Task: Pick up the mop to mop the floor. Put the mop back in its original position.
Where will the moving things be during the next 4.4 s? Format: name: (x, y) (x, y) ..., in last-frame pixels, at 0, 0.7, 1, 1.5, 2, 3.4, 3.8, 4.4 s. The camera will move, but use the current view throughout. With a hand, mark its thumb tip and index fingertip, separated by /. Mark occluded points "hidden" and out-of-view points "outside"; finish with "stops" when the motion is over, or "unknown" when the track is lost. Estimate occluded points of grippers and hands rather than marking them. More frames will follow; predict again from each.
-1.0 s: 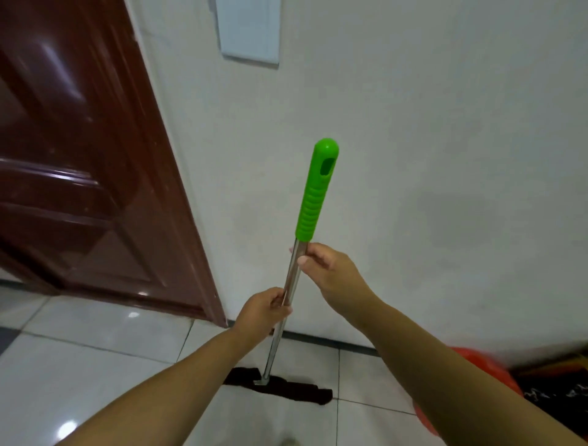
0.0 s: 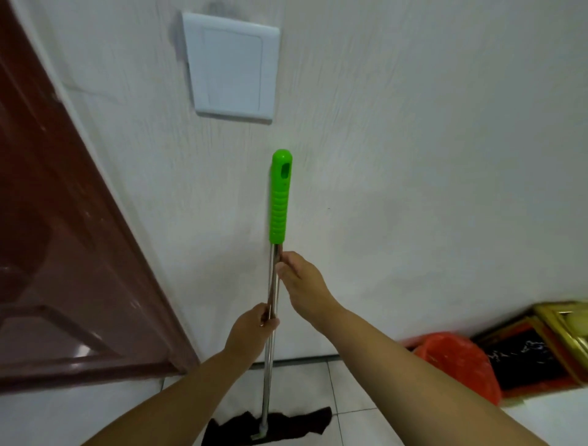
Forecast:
flat mop with green grip: (273, 292) (276, 294) (273, 398) stops
left hand: (276, 316)/(274, 322) (275, 345)/(265, 337) (332, 378)/(328, 371) outside outside outside outside outside
right hand: (278, 264)/(269, 265) (330, 315)/(324, 305) (383, 387)/(373, 371) outside outside outside outside outside

